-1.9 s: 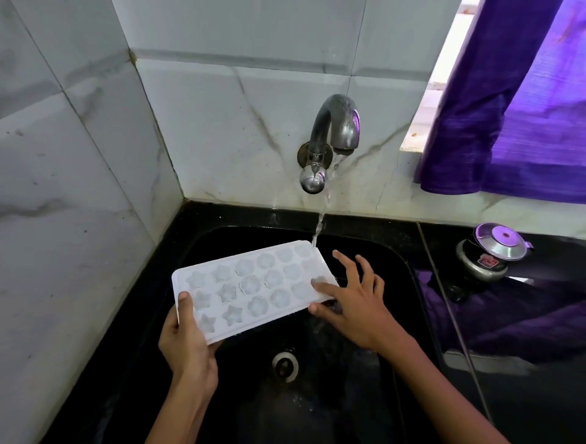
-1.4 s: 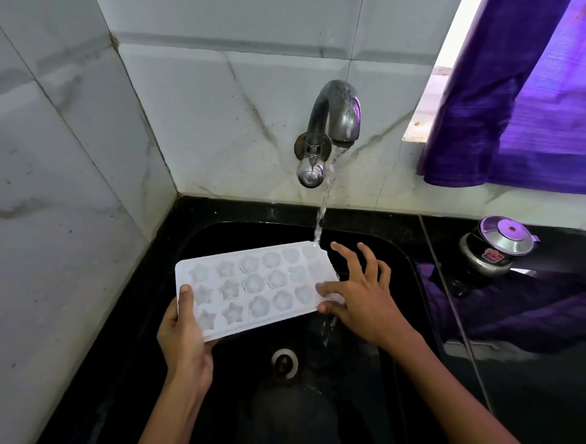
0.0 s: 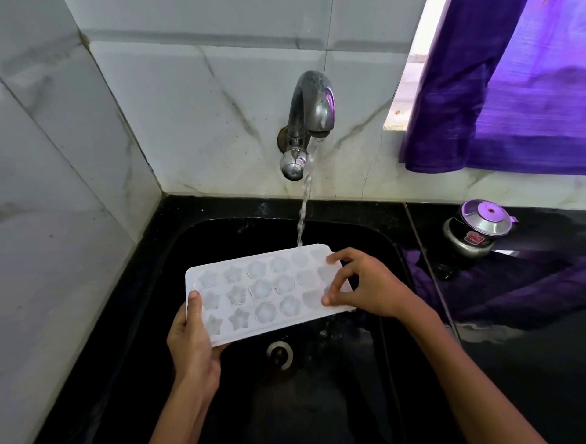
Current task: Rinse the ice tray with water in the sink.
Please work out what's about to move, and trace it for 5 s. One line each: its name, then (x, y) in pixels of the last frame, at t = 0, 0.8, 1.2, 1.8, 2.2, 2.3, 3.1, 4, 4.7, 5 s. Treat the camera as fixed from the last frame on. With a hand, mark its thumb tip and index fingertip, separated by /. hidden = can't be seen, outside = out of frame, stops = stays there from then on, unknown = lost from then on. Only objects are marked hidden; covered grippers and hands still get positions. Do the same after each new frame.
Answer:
white plastic ice tray: (267, 292) (278, 300) (275, 295) (260, 298) (262, 292) (262, 291) (248, 289) (251, 283) (264, 283) (277, 283)
left hand: (197, 288)/(209, 288) (211, 293)/(221, 290) (207, 293)/(220, 291) (188, 301)/(201, 300) (195, 296)/(208, 293) (195, 296)/(208, 293) (185, 301)/(196, 297) (186, 296)/(199, 289) (197, 291)/(209, 288) (213, 286)/(224, 285)
right hand: (317, 305)/(329, 300) (308, 275)/(308, 277) (307, 272)/(307, 274) (293, 273)/(303, 271) (294, 287)/(300, 278) (294, 287)/(297, 276) (290, 273)/(288, 267) (295, 297)/(290, 280) (306, 314)/(311, 294) (321, 317)/(325, 298)

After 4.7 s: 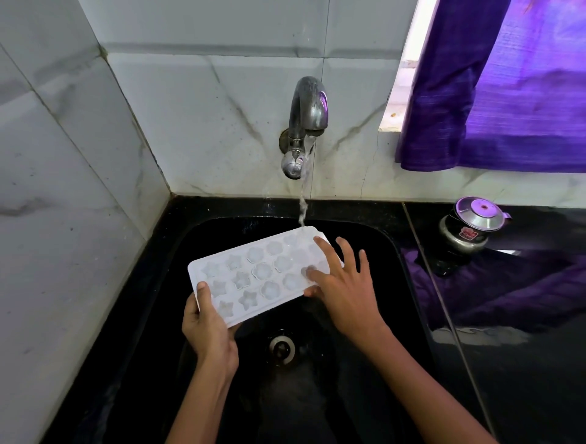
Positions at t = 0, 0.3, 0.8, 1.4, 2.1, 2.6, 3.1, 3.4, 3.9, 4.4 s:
white plastic ice tray: (266, 275) (279, 276) (301, 280) (288, 279) (279, 274) (282, 278) (276, 266) (271, 261) (283, 267) (302, 273)
left hand: (203, 281)/(214, 280) (219, 277)/(228, 277) (237, 274)/(247, 275) (228, 273)/(239, 274) (221, 271)/(231, 272) (220, 275)/(232, 275) (219, 271)/(229, 271) (215, 267)/(225, 266) (224, 268)/(236, 268) (241, 269)/(253, 270)
right hand: (306, 305)/(311, 286) (320, 308)/(324, 291) (304, 260)/(303, 251) (292, 263)/(300, 256) (285, 277)/(287, 265) (285, 285)/(294, 275) (288, 274)/(298, 270) (288, 285)/(292, 274) (296, 294)/(303, 283) (294, 258)/(294, 254)

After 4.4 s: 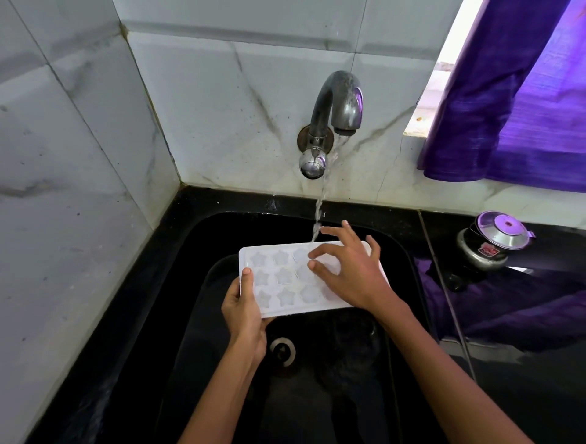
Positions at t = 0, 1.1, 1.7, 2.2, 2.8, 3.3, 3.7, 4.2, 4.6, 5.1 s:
white plastic ice tray: (313, 277) (319, 283) (323, 267) (320, 270) (312, 256) (323, 271) (338, 281) (339, 280) (336, 279) (326, 271)
left hand: (250, 268)/(262, 269) (253, 268)/(263, 270) (258, 256)/(268, 257) (254, 255)/(264, 256) (251, 244)/(262, 248) (262, 258)/(271, 260) (273, 264)/(284, 267) (269, 262)/(283, 264) (265, 265)/(280, 266) (256, 259)/(272, 260)
right hand: (306, 261)/(306, 257) (295, 270)/(306, 265) (299, 279)/(305, 264) (299, 278)/(307, 273) (304, 298)/(306, 281) (311, 311)/(313, 296) (304, 283)/(317, 281) (294, 267)/(297, 255) (290, 266)/(298, 257) (278, 298)/(285, 266)

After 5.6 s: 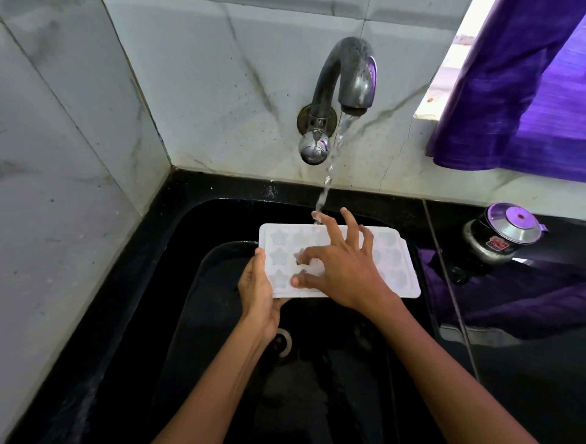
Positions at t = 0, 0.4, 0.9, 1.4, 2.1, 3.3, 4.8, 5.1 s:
white plastic ice tray: (337, 261) (338, 258) (339, 244) (349, 260) (362, 275) (355, 262) (342, 256) (324, 255)
left hand: (262, 249)/(279, 250) (264, 243)/(280, 243) (263, 230)/(280, 232) (272, 241)/(289, 243) (287, 252)/(304, 256) (281, 244)/(296, 246) (269, 239)/(284, 241) (252, 238)/(268, 240)
right hand: (288, 277)/(296, 259) (289, 277)/(303, 260) (292, 278)/(307, 271) (299, 291)/(313, 282) (290, 254)/(304, 244) (283, 265)/(293, 254) (284, 284)/(292, 277) (337, 190)/(325, 195)

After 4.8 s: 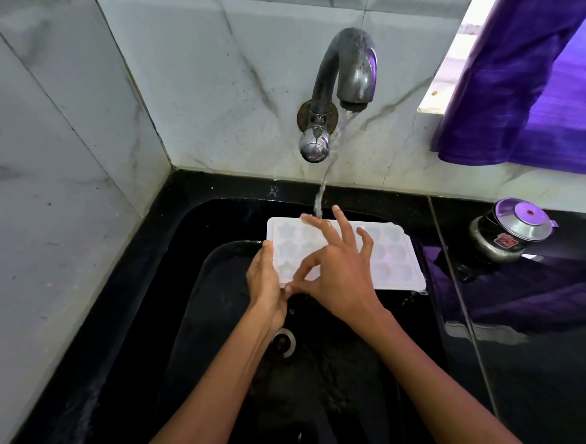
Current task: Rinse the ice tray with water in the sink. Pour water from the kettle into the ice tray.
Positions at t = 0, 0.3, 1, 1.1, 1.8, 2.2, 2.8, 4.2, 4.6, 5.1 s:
white plastic ice tray: (344, 255) (326, 254) (294, 246) (294, 247) (291, 254) (300, 282) (293, 377) outside outside outside
left hand: (270, 239)/(285, 241) (253, 239)/(270, 240) (215, 236)/(235, 234) (215, 236)/(235, 234) (206, 242)/(227, 240) (210, 269)/(234, 263) (216, 361)/(228, 367) outside outside (576, 428)/(549, 378)
right hand: (285, 285)/(294, 278) (339, 188)/(327, 193) (290, 140)/(294, 140) (291, 140)/(296, 137) (376, 207)/(376, 211) (385, 285)/(375, 275) (374, 389)/(370, 374) outside outside outside

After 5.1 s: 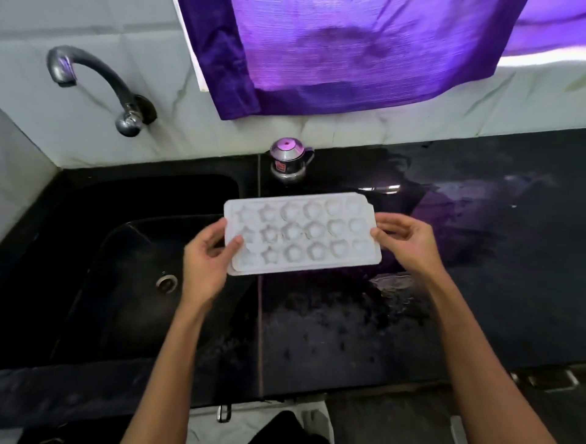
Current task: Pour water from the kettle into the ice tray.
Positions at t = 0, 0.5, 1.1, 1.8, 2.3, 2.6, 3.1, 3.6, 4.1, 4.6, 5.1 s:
white plastic ice tray: (302, 233) (336, 263) (333, 257) (330, 250) stops
small steel kettle with lid: (287, 160) (287, 160) (287, 160) (287, 160) (288, 160) (288, 160) (303, 155) (366, 185) (426, 213) (421, 219) (420, 217)
left hand: (239, 238)/(228, 217) (286, 275)/(281, 246) (284, 269)/(271, 242) (273, 196)/(259, 190) (295, 160)/(268, 160) (293, 164)/(280, 158) (308, 157)/(292, 151) (374, 189)/(351, 173) (429, 211)/(412, 204) (420, 215)/(412, 213) (416, 213)/(414, 212)
right hand: (372, 231)/(373, 217) (396, 260)/(396, 252) (390, 252)/(390, 244) (351, 186)/(350, 181) (295, 147)/(305, 149) (297, 154)/(304, 155) (313, 151)/(321, 154) (379, 189)/(392, 189) (444, 211)/(457, 218) (429, 213)/(451, 215) (426, 205)/(448, 209)

